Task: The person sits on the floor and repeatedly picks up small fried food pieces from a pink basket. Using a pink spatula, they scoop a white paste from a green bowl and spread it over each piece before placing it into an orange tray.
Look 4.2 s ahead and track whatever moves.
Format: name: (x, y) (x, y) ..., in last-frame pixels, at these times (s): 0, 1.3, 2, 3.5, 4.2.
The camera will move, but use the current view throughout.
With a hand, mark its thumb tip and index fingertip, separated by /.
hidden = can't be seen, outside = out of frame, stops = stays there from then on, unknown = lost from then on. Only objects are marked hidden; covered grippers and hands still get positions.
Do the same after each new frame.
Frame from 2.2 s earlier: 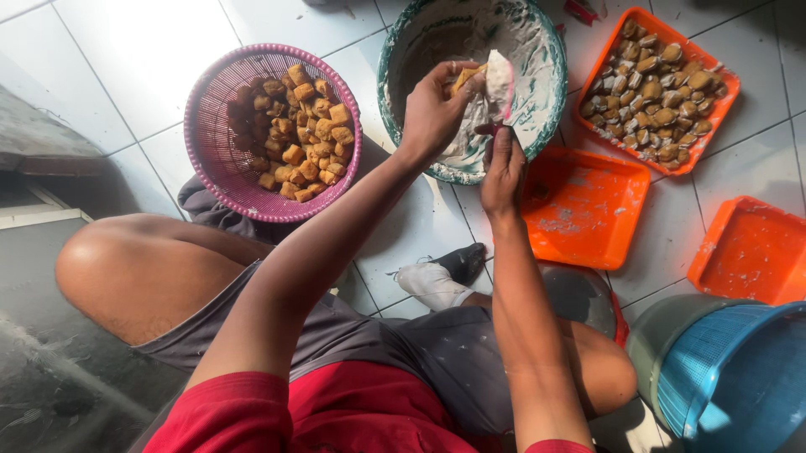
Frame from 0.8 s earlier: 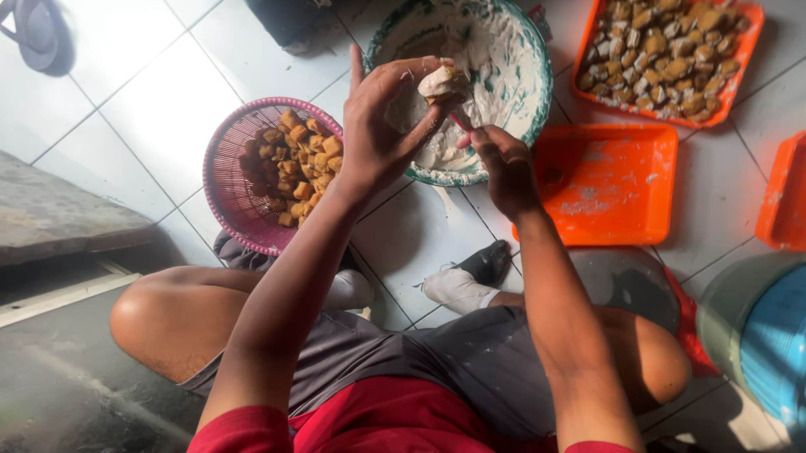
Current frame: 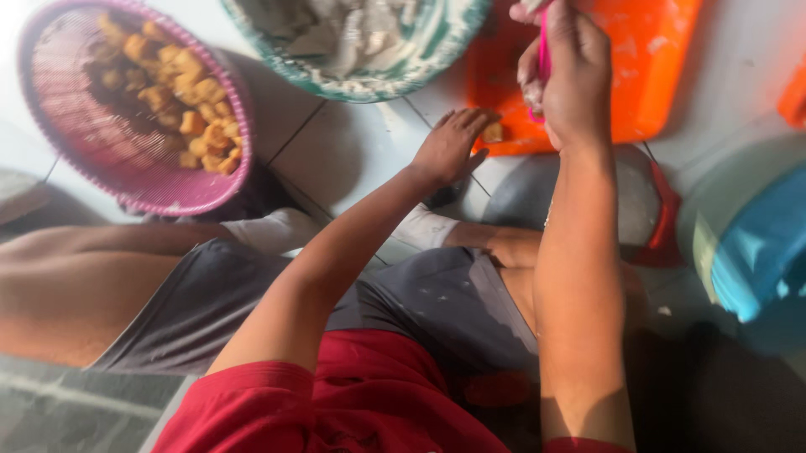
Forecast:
pink spatula: (545, 38) outside outside outside (334, 16)
fried tofu piece: (492, 131) (538, 97) stops
fried tofu piece: hidden (277, 46) (319, 37) outside outside
left hand: (485, 154)/(494, 117) (275, 59)/(246, 51) (320, 36)/(323, 45) (291, 40)/outside outside
right hand: (560, 9)/(529, 32) (326, 69)/(345, 51) (327, 67)/(344, 36) (381, 42)/(379, 26) (376, 68)/(393, 60)

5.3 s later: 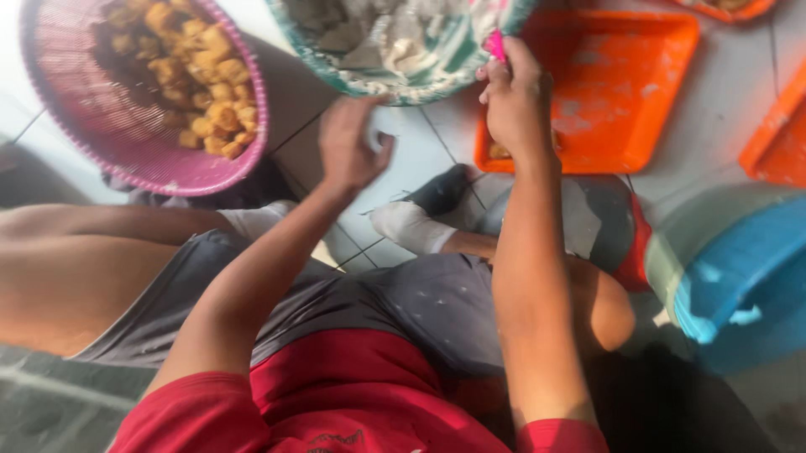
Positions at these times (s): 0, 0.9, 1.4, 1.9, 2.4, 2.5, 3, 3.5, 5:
pink spatula: (495, 38) (386, 53) (400, 67) (551, 60) (514, 120) (515, 113) (570, 149) (501, 218) (428, 107)
fried tofu piece: hidden hidden (297, 71) (451, 144) (440, 68) (478, 87) (504, 144) (452, 181) (544, 223)
left hand: (380, 136)/(384, 98) (175, 82)/(155, 78) (298, 72)/(289, 60) (429, 113)/(441, 107) (441, 63)/(430, 42) (465, 109)/(460, 54) (512, 188)/(514, 91) (450, 140)/(429, 130) (196, 164)/(183, 158)
right hand: (497, 62)/(486, 53) (401, 80)/(393, 69) (372, 132)/(388, 118) (477, 121)/(480, 104) (531, 169)/(468, 153) (526, 166)/(474, 143) (566, 200)/(574, 183) (542, 274)/(545, 253) (448, 122)/(444, 113)

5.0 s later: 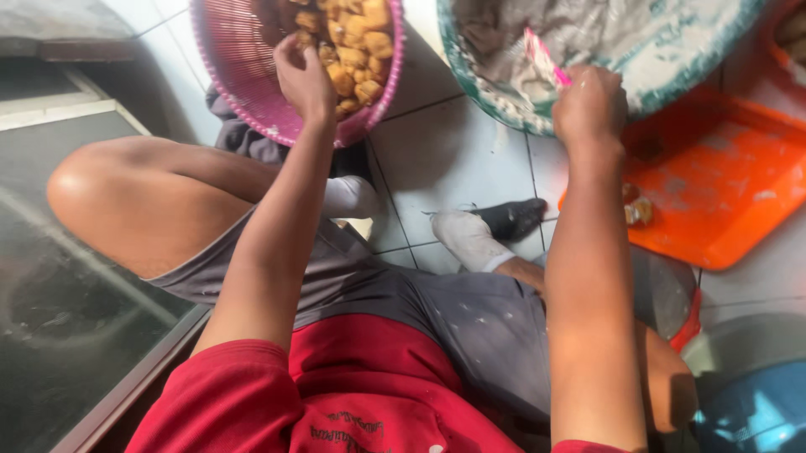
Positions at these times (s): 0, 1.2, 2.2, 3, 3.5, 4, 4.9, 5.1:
pink spatula: (549, 68) (609, 78) (605, 94) (566, 120) (741, 105) (792, 203) (503, 51) (546, 48)
fried tofu piece: hidden (539, 134) (599, 72) (531, 36) (580, 73) (617, 205) hidden hidden
left hand: (313, 50)/(303, 41) (505, 144)/(521, 140) (570, 112)/(597, 17) (524, 59)/outside (579, 123)/(591, 49) (618, 219)/(619, 182) (330, 60)/(325, 50) (342, 58)/(329, 41)
right hand: (563, 89)/(561, 80) (546, 128)/(553, 117) (600, 140)/(566, 125) (585, 168)/(596, 157) (730, 145)/(685, 137) (776, 202)/(751, 194) (517, 74)/(511, 67) (547, 79)/(536, 76)

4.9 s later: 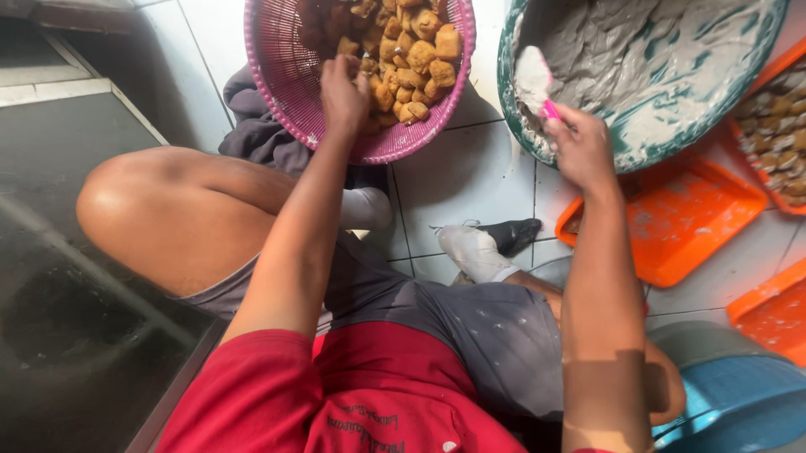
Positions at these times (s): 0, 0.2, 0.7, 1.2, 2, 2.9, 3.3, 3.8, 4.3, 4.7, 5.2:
pink spatula: (542, 98) (586, 104) (749, 112) outside (799, 202) (800, 238) (742, 216) outside outside (734, 129) (542, 90)
fried tofu piece: hidden hidden hidden (755, 212) (693, 114) (744, 156) (723, 163) (658, 201) (610, 246) hidden hidden
left hand: (357, 74)/(353, 63) (367, 73)/(356, 55) (439, 35)/(431, 29) (728, 247)/(742, 221) (703, 115)/(695, 110) (735, 191)/(766, 146) (702, 179)/(761, 135) (647, 216)/(678, 186) (604, 249)/(623, 220) (399, 45)/(388, 34) (414, 70)/(405, 45)
right hand: (553, 121)/(545, 114) (583, 131)/(571, 126) (719, 148)/(711, 157) (751, 228)/(754, 218) (804, 231)/(730, 230) outside (754, 275)/(754, 257) outside outside (728, 155)/(716, 150) (553, 103)/(549, 92)

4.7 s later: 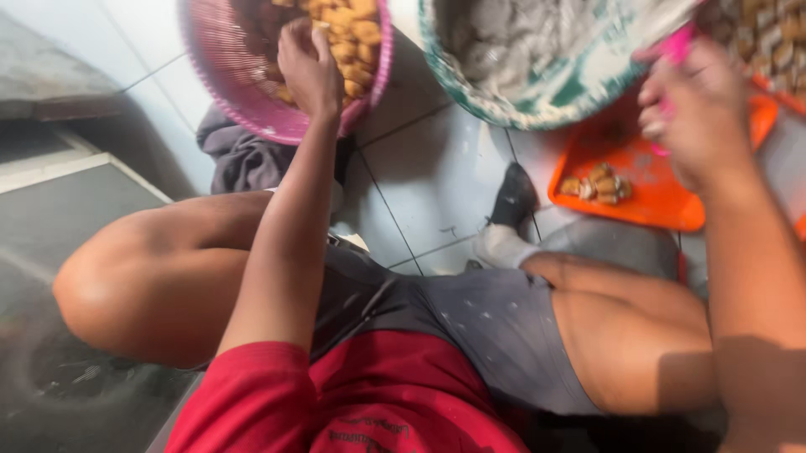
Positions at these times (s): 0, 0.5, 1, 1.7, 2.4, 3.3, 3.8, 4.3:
pink spatula: (675, 38) (493, 43) (586, 2) outside (717, 61) (664, 126) outside outside
fried tofu piece: hidden hidden hidden (664, 103) (669, 62) (653, 37) (658, 126) (612, 213)
left hand: (324, 37)/(311, 28) (360, 56)/(345, 33) (348, 4)/outside (676, 98)/(656, 115) (657, 79)/(685, 36) (609, 77)/(647, 24) (637, 159)/(672, 112) (618, 214)/(644, 173)
right hand: (674, 70)/(661, 66) (506, 54)/(501, 43) (593, 38)/(581, 38) (681, 127)/(711, 112) (712, 147)/(677, 134) (713, 186)/(730, 169) outside outside

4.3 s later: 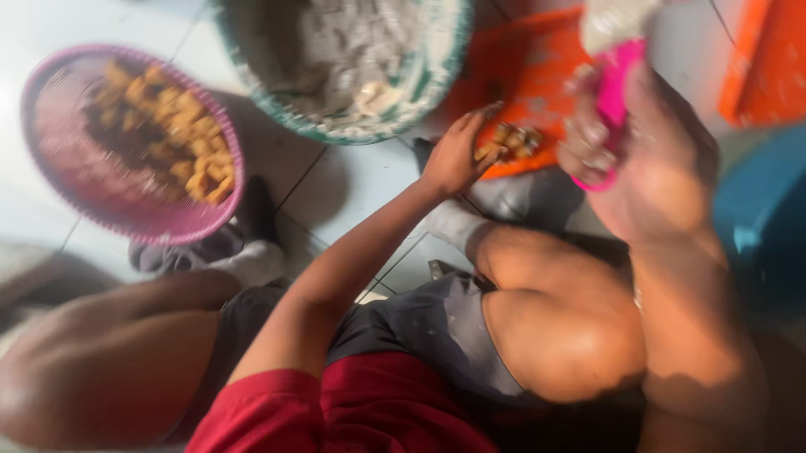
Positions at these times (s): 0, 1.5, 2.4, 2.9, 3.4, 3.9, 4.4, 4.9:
pink spatula: (617, 53) (453, 64) (422, 52) (409, 63) (413, 56) (400, 105) (397, 72) (408, 98)
fried tofu piece: hidden hidden hidden (146, 80) (411, 139) (296, 88) (306, 157) (242, 133)
left hand: (495, 148)/(488, 102) (175, 168)/(142, 171) (169, 164)/(145, 162) (177, 101)/(135, 83) (399, 156)/(410, 140) (294, 97)/(308, 92) (317, 208)/(263, 81) (275, 167)/(225, 102)
right hand: (646, 62)/(588, 86) (478, 98)/(472, 104) (451, 97)/(442, 94) (429, 116)/(437, 120) (422, 142)/(426, 116) (448, 128)/(415, 144) (443, 122)/(448, 101) (438, 144)/(450, 125)

